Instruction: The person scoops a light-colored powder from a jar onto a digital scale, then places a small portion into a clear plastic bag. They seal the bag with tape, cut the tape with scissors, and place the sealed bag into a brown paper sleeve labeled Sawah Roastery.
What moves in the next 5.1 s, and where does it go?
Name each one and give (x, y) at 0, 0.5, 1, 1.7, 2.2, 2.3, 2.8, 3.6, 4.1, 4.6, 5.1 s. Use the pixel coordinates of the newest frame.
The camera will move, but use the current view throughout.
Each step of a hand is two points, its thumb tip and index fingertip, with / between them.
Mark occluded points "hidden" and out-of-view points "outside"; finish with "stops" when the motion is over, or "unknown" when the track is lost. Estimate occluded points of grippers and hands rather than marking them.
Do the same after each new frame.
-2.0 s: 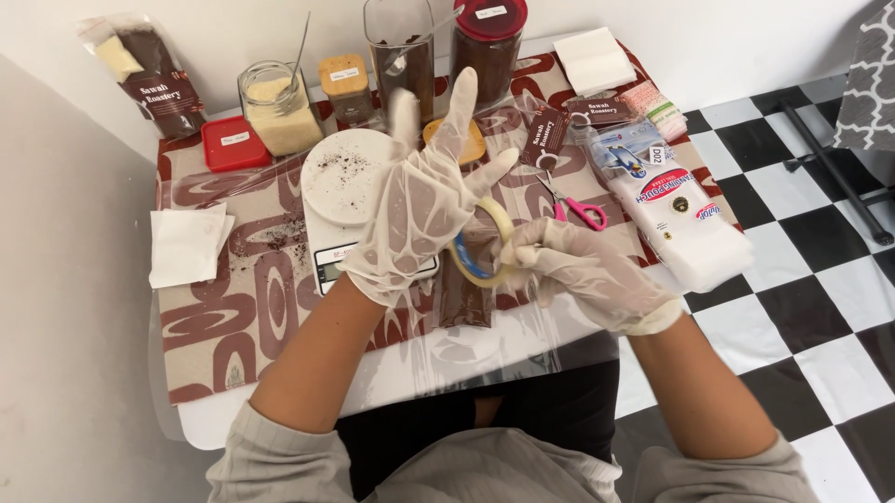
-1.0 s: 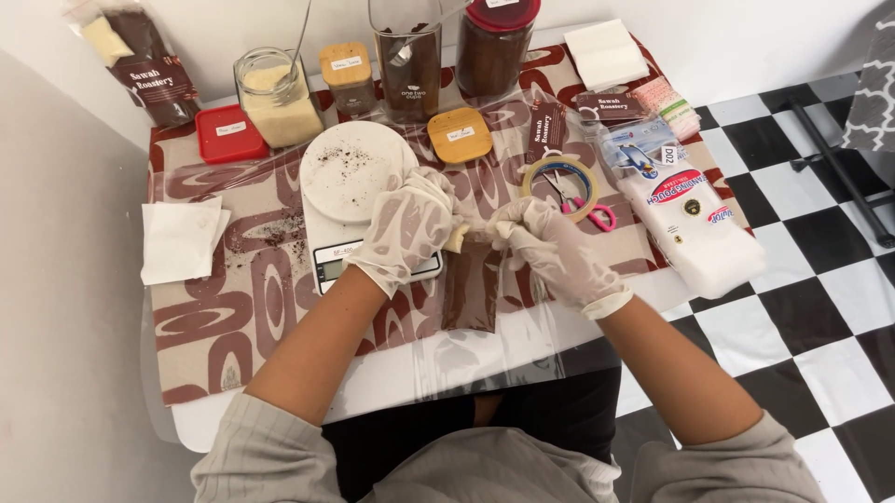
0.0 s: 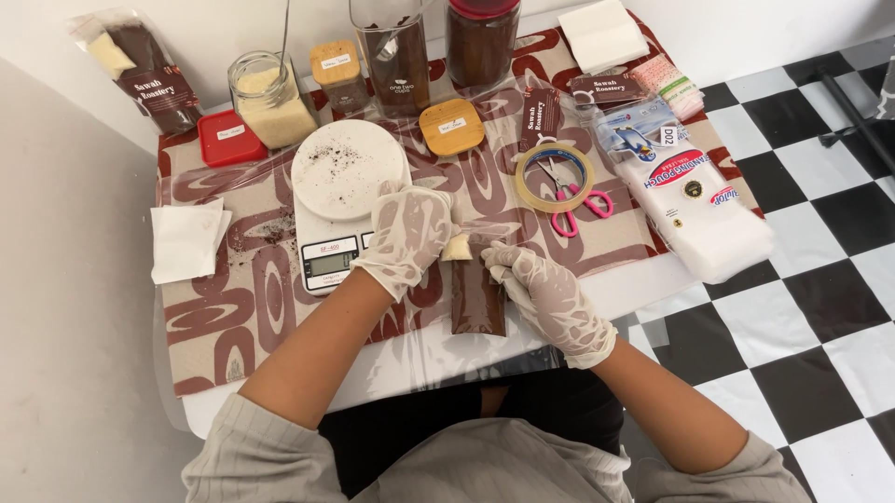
clear pouch of brown powder: (478, 286) (482, 297) (484, 303) (483, 305) (481, 307) (479, 306) (473, 305) (462, 303) (457, 300) (451, 298) (439, 286)
small sachet of light powder: (457, 246) (466, 256) (471, 267) (471, 264) (472, 265) (472, 266) (472, 265) (470, 268) (468, 264) (470, 268) (459, 255)
left hand: (488, 209)/(480, 211) (495, 241)/(476, 232) (469, 256)/(443, 239) (463, 250)/(456, 244) (468, 246)/(460, 240) (468, 246)/(461, 240) (471, 243)/(470, 237) (470, 244)/(470, 240) (473, 242)/(471, 238) (474, 252)/(445, 234) (468, 233)/(457, 227)
right hand: (502, 270)/(491, 253) (476, 224)/(465, 221) (469, 230)/(465, 223) (467, 232)/(466, 224) (471, 229)/(471, 219) (469, 230)/(471, 218) (464, 228)/(473, 222) (476, 204)/(477, 213) (508, 261)/(486, 259) (480, 227)/(499, 232) (448, 228)/(452, 224)

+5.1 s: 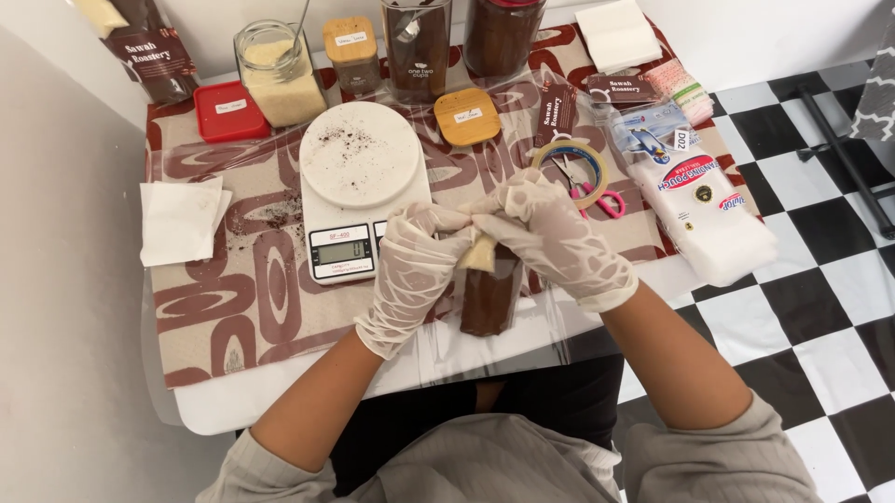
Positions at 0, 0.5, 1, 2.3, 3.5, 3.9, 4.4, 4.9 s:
clear pouch of brown powder: (491, 284) (471, 298) (530, 272) stops
small sachet of light powder: (480, 251) (457, 250) (465, 257) stops
left hand: (487, 230)/(476, 223) (435, 219)/(432, 207) (358, 278)/(292, 234) (556, 349)/(573, 326) (500, 289)/(468, 254) (367, 176)/(358, 144) (311, 120)/(332, 89) (346, 144)/(258, 118)
right hand: (472, 224)/(475, 220) (493, 235)/(482, 231) (501, 229)/(504, 196) (497, 133)/(570, 77) (562, 124)/(509, 89) (404, 328)/(411, 258) (403, 317)/(401, 300) (406, 387)/(415, 389)

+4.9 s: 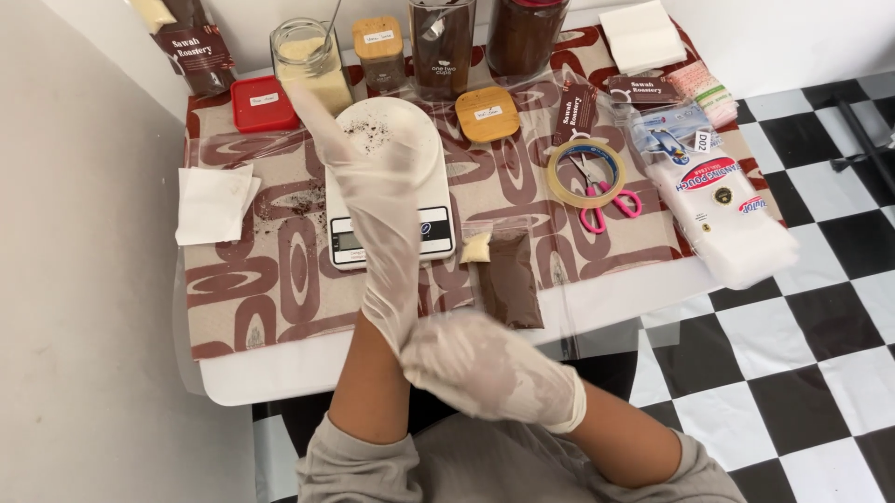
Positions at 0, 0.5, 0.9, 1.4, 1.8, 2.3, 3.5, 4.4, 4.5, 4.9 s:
roll of clear tape: (585, 173) (585, 173) (585, 173) (585, 173) (585, 173) (585, 173) (606, 165) (603, 164) (599, 167) (571, 162)
left hand: (366, 122)/(287, 101) (471, 151)/(323, 109) (405, 154)/(359, 115) (389, 188)/(389, 172) (387, 227)/(417, 231) (407, 207)/(400, 180) (553, 199)/(568, 145) (581, 199)/(573, 198) (567, 170)/(565, 177) (561, 118)/(557, 113)
right hand: (415, 363)/(424, 365) (461, 270)/(452, 265) (454, 277)/(451, 254) (450, 280)/(444, 273) (458, 302)/(455, 281) (585, 214)/(592, 171) (599, 224)/(596, 193) (593, 200)/(602, 183) (581, 197)/(594, 181) (562, 164)/(549, 174)

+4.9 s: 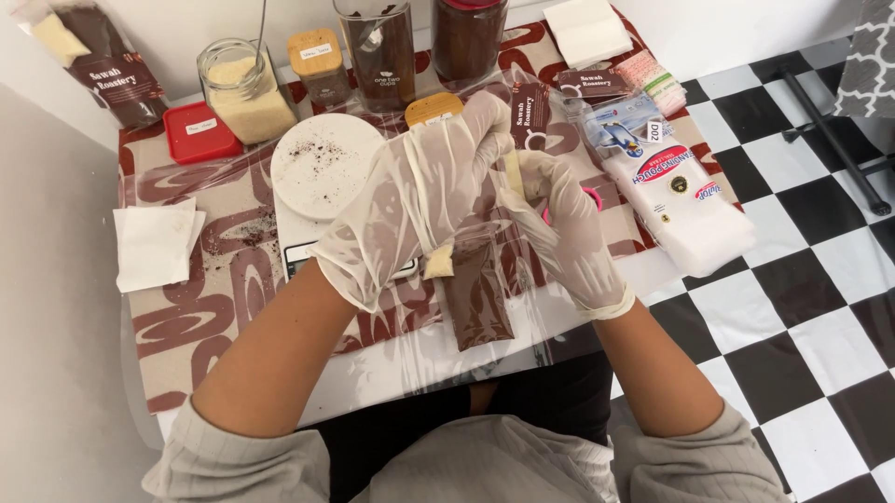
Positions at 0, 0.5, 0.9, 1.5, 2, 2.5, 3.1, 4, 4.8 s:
roll of clear tape: (515, 177) (509, 175) (490, 203) (435, 189) (459, 197) (457, 180) (440, 216) (414, 174) (408, 230)
pink-handled scissors: (576, 200) (576, 200) (561, 196) (592, 155) (528, 163) (525, 172) (504, 177) (453, 174) (479, 175)
left hand: (497, 134)/(494, 129) (424, 124)/(445, 125) (420, 120)/(425, 127) (406, 95)/(433, 106) (445, 87)/(441, 94) (428, 92)/(437, 105) (427, 120)/(450, 126) (404, 82)/(407, 109) (452, 137)/(441, 163)
right hand: (507, 178)/(495, 189) (481, 204)/(479, 171) (549, 216)/(586, 186) (607, 191)/(600, 173) (495, 195)/(499, 163) (481, 208)/(508, 151) (469, 205)/(479, 176) (465, 199)/(446, 166) (542, 184)/(539, 162)

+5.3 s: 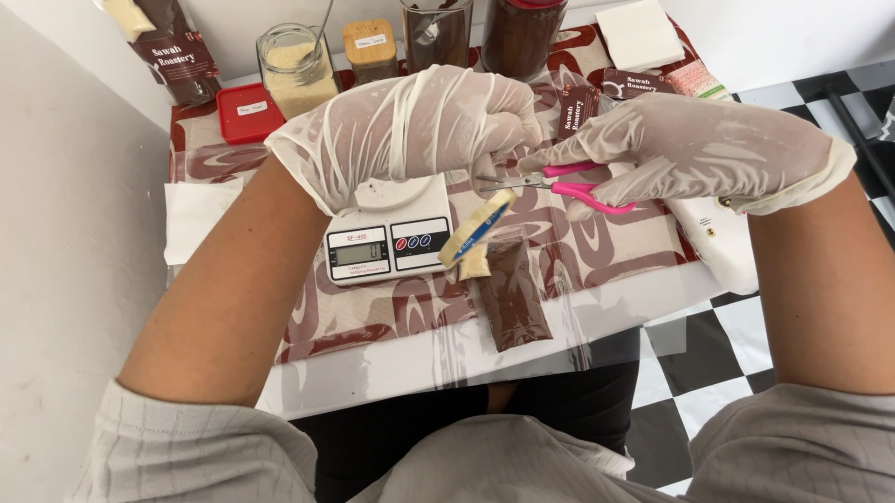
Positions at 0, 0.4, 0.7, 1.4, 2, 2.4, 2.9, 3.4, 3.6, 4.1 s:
roll of clear tape: (477, 228) (484, 245) (475, 207) (528, 172) (552, 177) (522, 203) (532, 188) (530, 192) (535, 186) (531, 199)
pink-handled scissors: (555, 182) (560, 180) (592, 142) (560, 193) (562, 204) (538, 234) (558, 201) (568, 212) (572, 203) (565, 201)
left hand: (497, 143)/(521, 154) (504, 122)/(517, 152) (490, 118)/(514, 137) (486, 106)/(482, 112) (481, 95)/(484, 108) (494, 67)/(499, 66) (522, 86)/(525, 86) (532, 16)/outside (542, 18)/outside (593, 54)/(582, 64)
right hand: (589, 202)/(603, 172) (599, 198)/(640, 187) (594, 169)/(592, 161) (521, 210)/(540, 189) (536, 205)/(552, 191) (538, 212)/(542, 217) (522, 216)/(537, 199) (519, 227)/(548, 209) (522, 216)/(547, 200) (613, 189)/(566, 166)

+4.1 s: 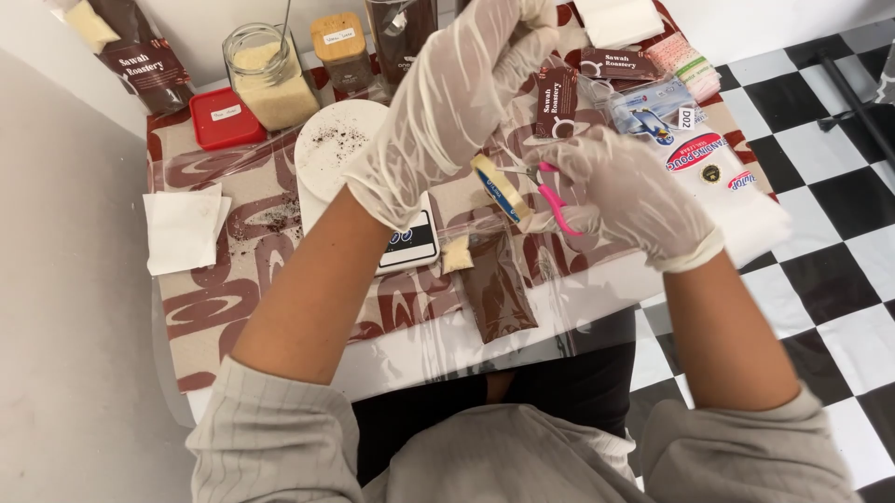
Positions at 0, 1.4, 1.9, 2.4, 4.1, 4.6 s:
roll of clear tape: (499, 190) (477, 190) (454, 185) (470, 182) (510, 197) (510, 197)
pink-handled scissors: (548, 189) (545, 147) (524, 143) (528, 149) (604, 207) (610, 206)
left hand: (549, 36)/(539, 46) (491, 68)/(482, 61) (387, 5)/(406, 17) (436, 86)/(447, 90) (508, 136)/(509, 122) (497, 143)/(518, 122)
right hand: (595, 173)/(546, 152) (580, 150)/(563, 126) (585, 140)/(566, 130) (526, 165)/(568, 160) (622, 215)/(630, 198) (554, 219)/(557, 175)

